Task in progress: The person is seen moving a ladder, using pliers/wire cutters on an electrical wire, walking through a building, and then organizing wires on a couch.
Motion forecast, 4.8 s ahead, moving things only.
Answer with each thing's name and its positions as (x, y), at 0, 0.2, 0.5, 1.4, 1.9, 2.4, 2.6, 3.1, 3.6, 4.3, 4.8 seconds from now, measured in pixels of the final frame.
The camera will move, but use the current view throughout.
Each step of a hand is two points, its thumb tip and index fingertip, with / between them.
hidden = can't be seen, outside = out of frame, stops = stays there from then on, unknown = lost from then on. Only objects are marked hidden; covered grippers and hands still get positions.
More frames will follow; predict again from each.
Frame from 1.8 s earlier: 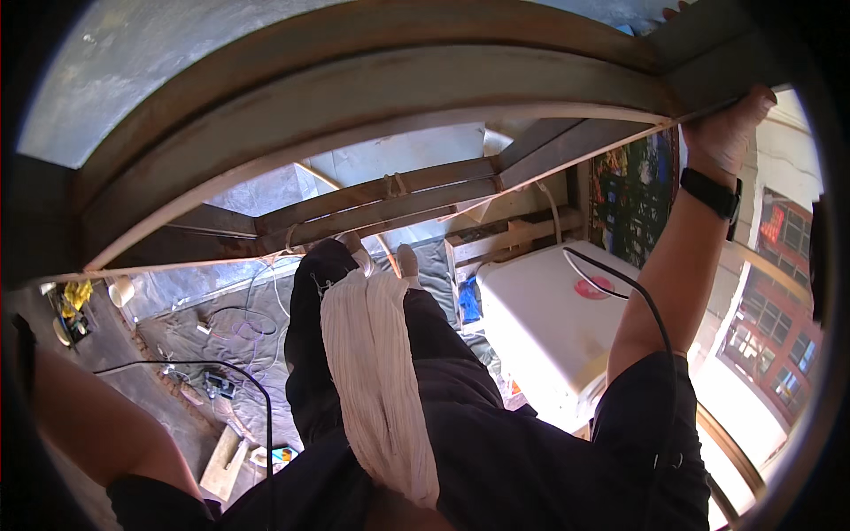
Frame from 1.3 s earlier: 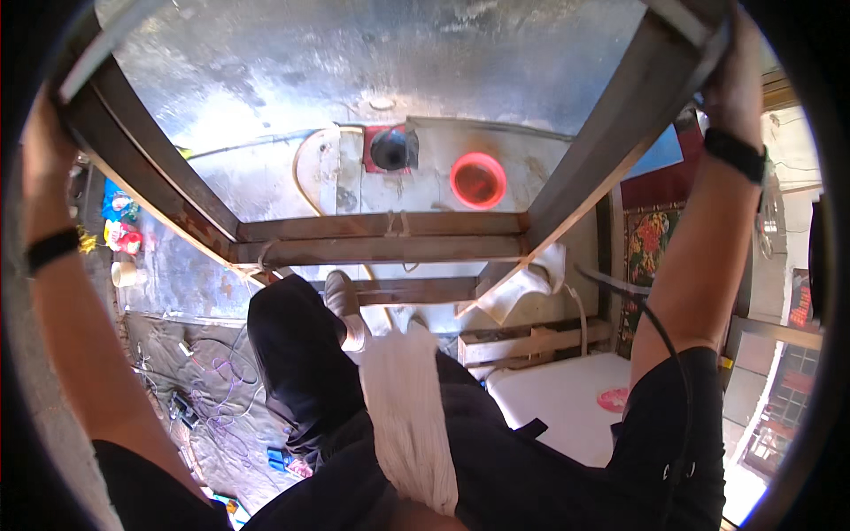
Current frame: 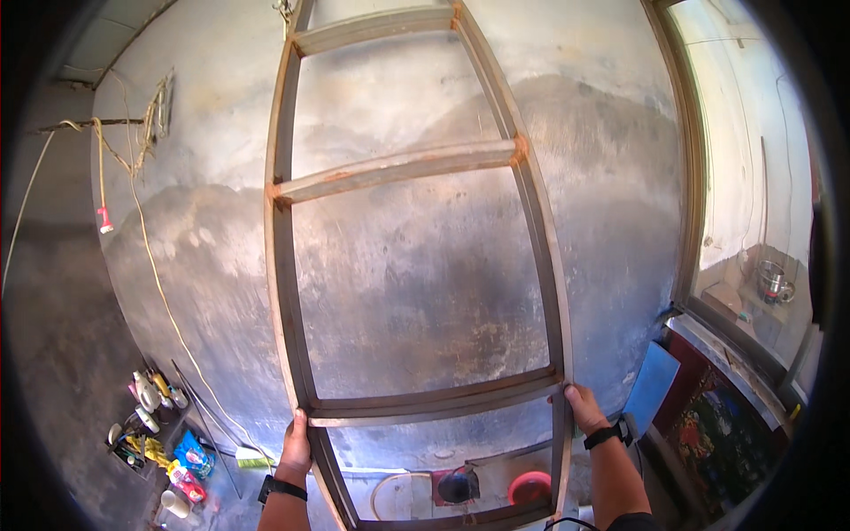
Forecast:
metal ladder: (418, 285) (414, 283) (415, 280) (444, 276) (449, 290) (453, 290) (454, 290) (457, 293) (461, 292) (452, 303) (460, 454)
left hand: (296, 411)/(315, 412) (295, 412)/(315, 412) (293, 413)/(313, 413) (304, 422)/(328, 417) (314, 431)/(336, 425) (327, 435)/(346, 431) (327, 435)/(345, 433) (334, 436)/(349, 431) (333, 435)/(347, 433) (320, 431)/(337, 429) outside
right hand: (566, 389)/(555, 395) (566, 392)/(554, 398) (564, 395)/(554, 399) (606, 385)/(587, 391) (610, 396)/(593, 401) (616, 391)/(602, 404) (618, 391)/(603, 402) (626, 390)/(611, 395) (618, 389)/(605, 398) (606, 394)/(596, 400) (586, 444)/(565, 442)

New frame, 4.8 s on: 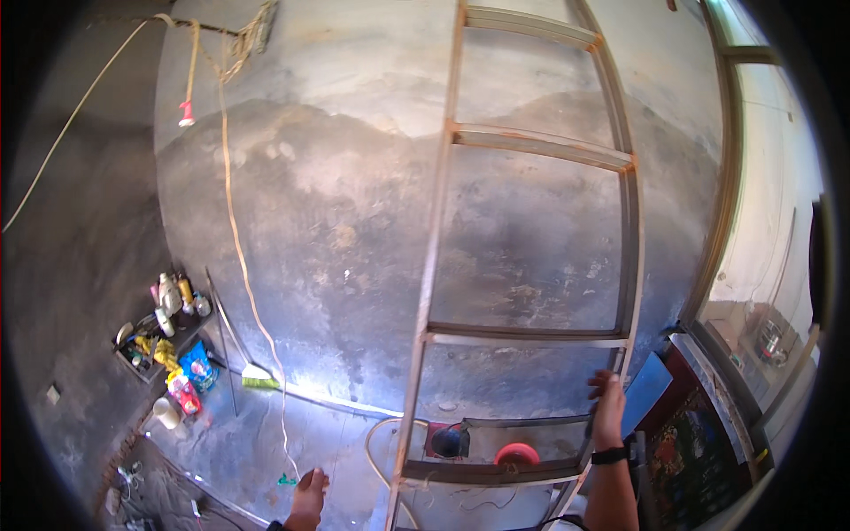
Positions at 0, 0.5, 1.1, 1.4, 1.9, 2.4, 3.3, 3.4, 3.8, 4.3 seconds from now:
green and yellow screwdriver: hidden (349, 491) outside outside (228, 489) (202, 444) (139, 414) (139, 415) (135, 393) (138, 351)
left hand: (319, 471)/(324, 474) outside outside outside outside/(225, 528) (197, 468)/(205, 469) (137, 419)/(143, 426) (137, 420)/(142, 427) (131, 396)/(135, 403) (131, 353)/(133, 357)
right hand: (615, 375)/(597, 375) (341, 473)/(341, 483) (281, 524)/(286, 524) (273, 520)/(280, 522) (224, 477)/(227, 481) (200, 430)/(202, 437) (184, 381)/(188, 390) (186, 382)/(190, 390) (202, 376)/(207, 385) (221, 370)/(224, 378)

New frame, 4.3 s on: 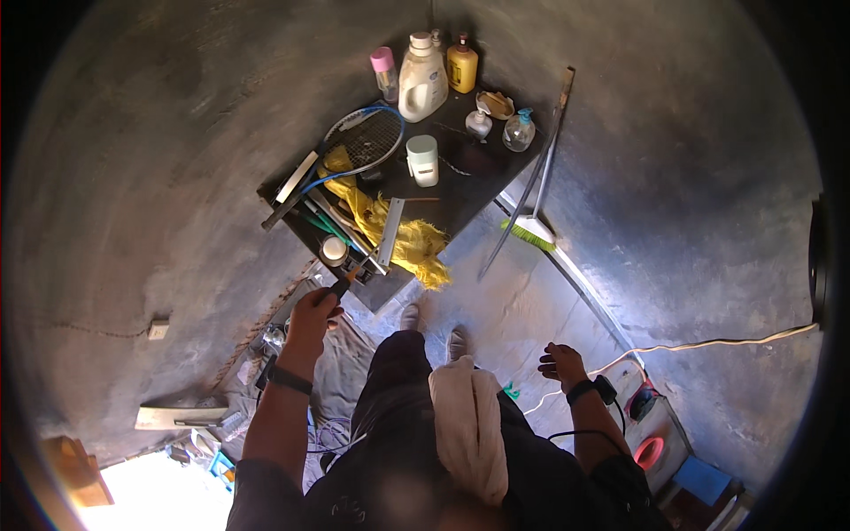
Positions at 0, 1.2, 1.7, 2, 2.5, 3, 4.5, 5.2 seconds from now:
green and yellow screwdriver: (348, 279) (384, 305) (451, 361) (471, 381) (471, 371) (512, 368) outside outside
yellow-handled pliers: hidden (346, 212) (346, 212) (353, 225) (333, 214) (374, 234) outside outside
left hand: (333, 297)/(336, 293) (374, 307)/(385, 297) (339, 231)/(345, 224) (341, 227)/(345, 224) (313, 215)/(316, 214) (346, 248)/(353, 245) (494, 530)/(492, 526) outside
right hand: (551, 345)/(547, 351) (405, 325)/(407, 312) (450, 369)/(455, 369) (467, 388)/(467, 395) (469, 379)/(467, 382) (504, 379)/(505, 375) outside outside

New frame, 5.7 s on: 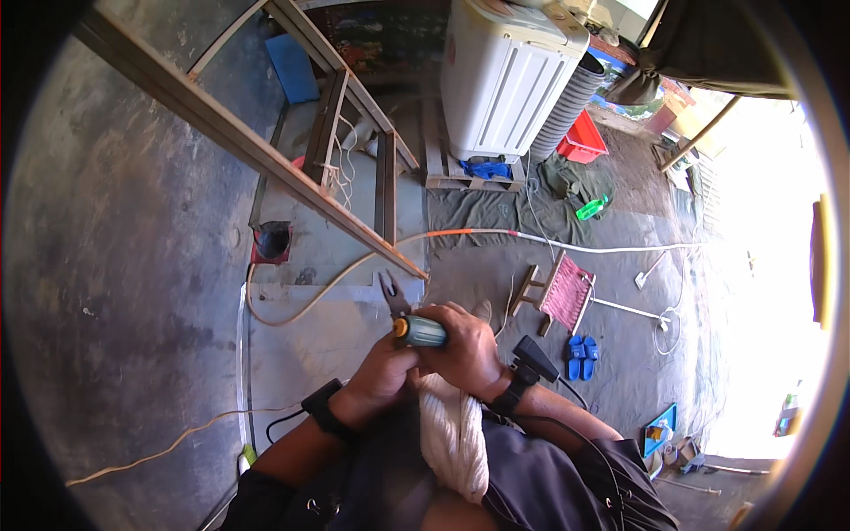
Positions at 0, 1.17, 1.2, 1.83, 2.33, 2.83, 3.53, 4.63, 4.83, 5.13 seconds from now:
green and yellow screwdriver: (416, 331) (508, 121) (499, 115) (399, 38) (403, 36) (488, 90) (609, 150) (647, 294) (679, 295) (700, 282)
yellow-handled pliers: (397, 305) (123, 170) (114, 168) (124, 139) (112, 165) (382, 111) (603, 148) (636, 284) (670, 286) (692, 271)
left hand: (425, 350)/(438, 326) (150, 142)/(143, 173) (143, 136)/(134, 169) (153, 110)/(124, 154) (140, 134)/(115, 182) unknown
right hand: (421, 343)/(420, 314) (502, 124)/(490, 116) (496, 118)/(483, 109) (405, 42)/(396, 39) (409, 42)/(397, 34) (492, 95)/(480, 92) (604, 143)/(598, 147) (646, 287)/(643, 290) (675, 285)/(672, 288) (699, 274)/(696, 279)

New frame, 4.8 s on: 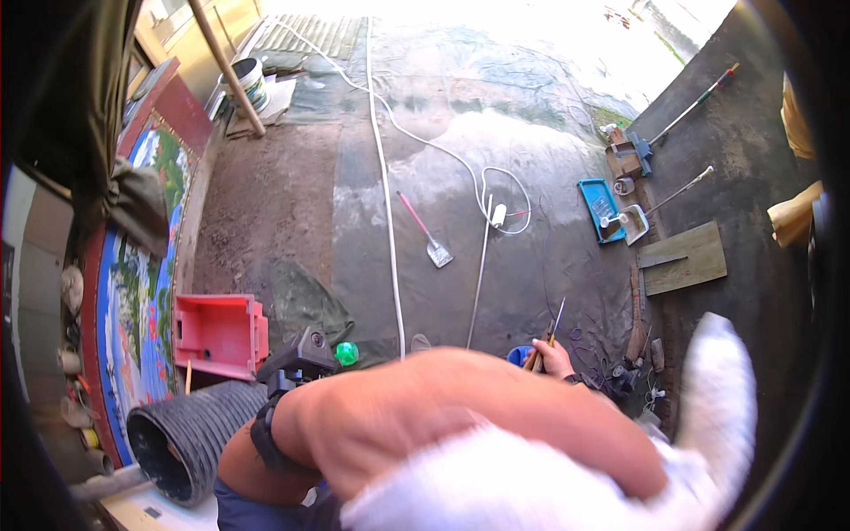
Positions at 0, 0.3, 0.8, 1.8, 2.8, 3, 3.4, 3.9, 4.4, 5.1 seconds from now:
green and yellow screwdriver: (550, 340) (549, 289) (507, 386) (507, 427) (559, 387) (556, 364) (530, 260) (471, 148) (442, 73) (420, 40)
yellow-handled pliers: (534, 356) (528, 306) (484, 376) (488, 415) (532, 388) (530, 372) (508, 277) (461, 157) (436, 78) (413, 45)
left hand: (482, 503)/(566, 451) (518, 70)/(691, 207) (715, 87)/(751, 170) unknown
right hand: (532, 342)/(534, 344) (534, 284)/(537, 288) (506, 367)/(502, 373) (501, 410)/(499, 412) (546, 374)/(545, 379) (544, 355)/(544, 361) (513, 259)/(518, 262) (455, 151)/(462, 154) (431, 76)/(435, 79) (410, 43)/(414, 45)

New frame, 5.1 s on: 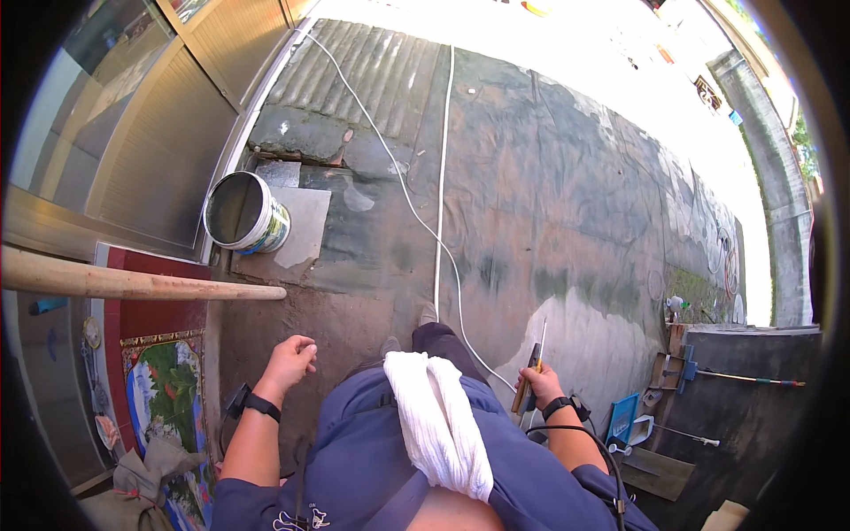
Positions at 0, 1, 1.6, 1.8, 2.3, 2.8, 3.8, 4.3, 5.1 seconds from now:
green and yellow screwdriver: (539, 368) (476, 112) (440, 22) (429, 9) outside outside outside outside (221, 5)
yellow-handled pliers: (526, 378) (470, 120) (436, 27) (426, 15) outside outside outside outside (230, 2)
metal and glass door: (139, 106) (139, 106) (139, 106) (139, 106) (139, 106) outside outside outside outside
left hand: (313, 349)/(315, 347) (311, 96)/(312, 101) (315, 43)/(315, 48) (310, 26)/(311, 29) outside outside outside outside outside
right hand: (523, 371)/(526, 369) (464, 116)/(469, 118) (432, 26)/(436, 27) (422, 11)/(425, 13) outside outside outside outside (224, 5)/(226, 7)

